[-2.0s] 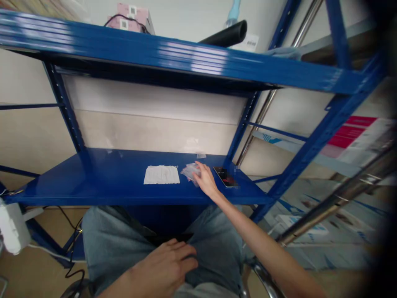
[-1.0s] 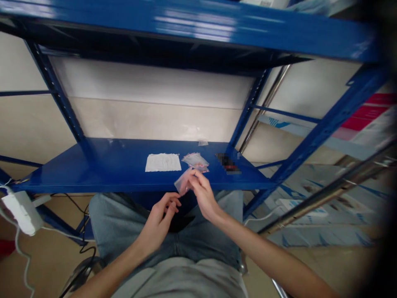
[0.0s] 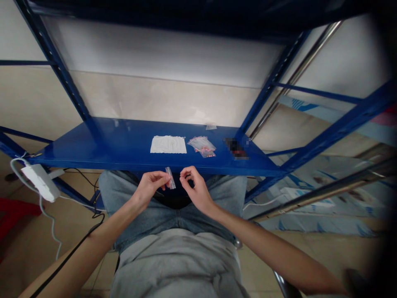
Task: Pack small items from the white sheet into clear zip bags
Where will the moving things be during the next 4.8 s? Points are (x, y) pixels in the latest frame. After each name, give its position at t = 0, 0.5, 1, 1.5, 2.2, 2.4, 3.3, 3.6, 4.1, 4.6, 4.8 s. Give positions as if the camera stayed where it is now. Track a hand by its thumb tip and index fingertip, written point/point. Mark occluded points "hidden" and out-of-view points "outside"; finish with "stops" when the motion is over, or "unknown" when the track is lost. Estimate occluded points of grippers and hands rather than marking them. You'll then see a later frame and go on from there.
small clear zip bag: (170, 178) (172, 179) (174, 186) (175, 186) (175, 184) (177, 184) (180, 178) (180, 176) (170, 155) (160, 129) (160, 130)
left hand: (172, 176)/(172, 181) (174, 179)/(174, 181) (177, 182)/(177, 187) (177, 186)/(176, 189) (175, 189)/(175, 193) (170, 187)/(171, 191) (171, 179)/(170, 171) (173, 177)/(175, 177) (163, 158)/(162, 157) (159, 131)/(155, 130) (156, 133)/(154, 130)
right hand: (182, 177)/(180, 175) (174, 186)/(169, 174) (176, 183)/(172, 181) (177, 189)/(174, 188) (178, 190)/(181, 196) (183, 185)/(186, 191) (184, 178)/(182, 172) (186, 175)/(185, 164) (191, 151)/(191, 145) (179, 134)/(181, 127) (176, 137)/(178, 128)

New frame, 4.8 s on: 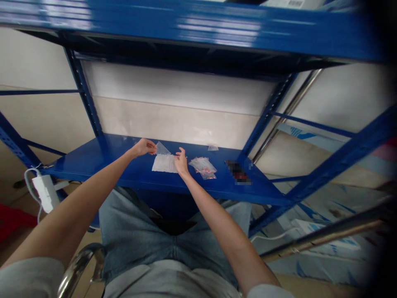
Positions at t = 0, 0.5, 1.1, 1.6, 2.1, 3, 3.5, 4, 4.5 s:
small clear zip bag: (163, 150) (169, 151) (169, 151) (168, 147) (139, 154) (136, 166) stops
small clear zip bag: hidden hidden hidden hidden hidden hidden (204, 161) (200, 179) (191, 194)
left hand: (158, 152)/(156, 150) (166, 151)/(168, 151) (165, 149)/(168, 149) (163, 143)/(163, 141) (142, 160)/(137, 160) (146, 165)/(142, 166) (151, 170)/(148, 164) (151, 168)/(149, 155) (176, 186)/(177, 173)
right hand: (177, 157)/(179, 148) (177, 160)/(180, 148) (177, 159)/(180, 148) (178, 159)/(181, 148) (177, 161)/(179, 150) (206, 164)/(208, 162) (206, 158)/(208, 160) (199, 173)/(205, 169) (192, 186)/(195, 181)

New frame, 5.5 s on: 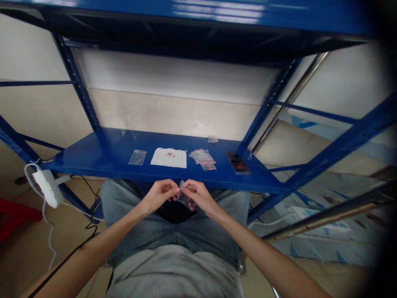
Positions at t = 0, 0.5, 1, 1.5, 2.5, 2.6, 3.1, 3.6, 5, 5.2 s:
small clear zip bag: (186, 195) (186, 197) (185, 197) (183, 198) (179, 201) (179, 196) (180, 195) (184, 195) (161, 140) (164, 142)
left hand: (181, 189)/(178, 193) (182, 191)/(178, 199) (181, 192)/(179, 197) (179, 193)/(177, 198) (178, 199)/(176, 201) (175, 197)/(175, 199) (176, 200)/(175, 202) (179, 196)/(179, 200) (157, 143)/(155, 142) (159, 145)/(158, 143)
right hand: (181, 187)/(182, 191) (180, 190)/(182, 193) (180, 191)/(182, 194) (179, 192)/(180, 191) (182, 199)/(184, 204) (185, 196)/(187, 201) (187, 198)/(181, 185) (189, 196)/(183, 188) (178, 151)/(182, 143) (178, 153)/(181, 144)

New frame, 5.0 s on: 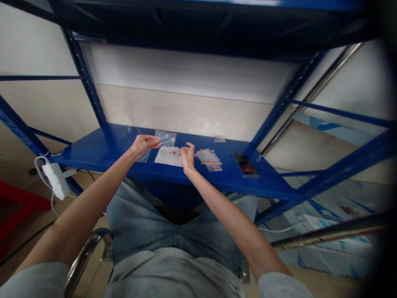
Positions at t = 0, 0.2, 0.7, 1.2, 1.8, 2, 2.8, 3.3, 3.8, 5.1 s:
small clear zip bag: (166, 138) (169, 141) (165, 141) (166, 142) (167, 143) (167, 142) (138, 138) (138, 151) (142, 152) (142, 156)
left hand: (161, 141)/(160, 141) (164, 144)/(163, 141) (161, 137)/(162, 135) (162, 141)/(164, 141) (164, 141)/(167, 140) (164, 140)/(167, 140) (135, 142)/(131, 140) (136, 152)/(139, 150) (145, 151)/(151, 157) (171, 182)/(171, 189)

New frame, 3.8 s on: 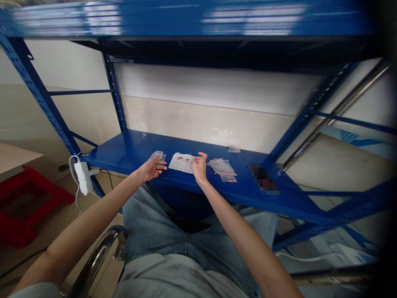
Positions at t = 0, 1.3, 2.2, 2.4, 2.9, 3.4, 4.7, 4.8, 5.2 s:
left hand: (160, 156)/(166, 162) (184, 189)/(184, 195) (192, 196)/(188, 203) (192, 196)/(189, 203) (193, 198)/(191, 203) (196, 205)/(193, 209) (190, 204)/(188, 207) (188, 200)/(185, 202) (196, 203)/(190, 208)

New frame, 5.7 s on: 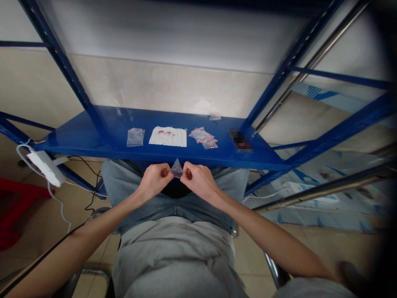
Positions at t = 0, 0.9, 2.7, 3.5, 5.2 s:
small clear zip bag: (177, 170) (180, 166) (163, 125) (164, 125) (131, 134)
left hand: (172, 174)/(169, 179) (171, 160)/(173, 158) (159, 124)/(163, 124) (159, 122)/(160, 123) (144, 144)/(141, 133)
right hand: (184, 175)/(185, 176) (189, 166)/(186, 159) (181, 132)/(183, 125) unknown

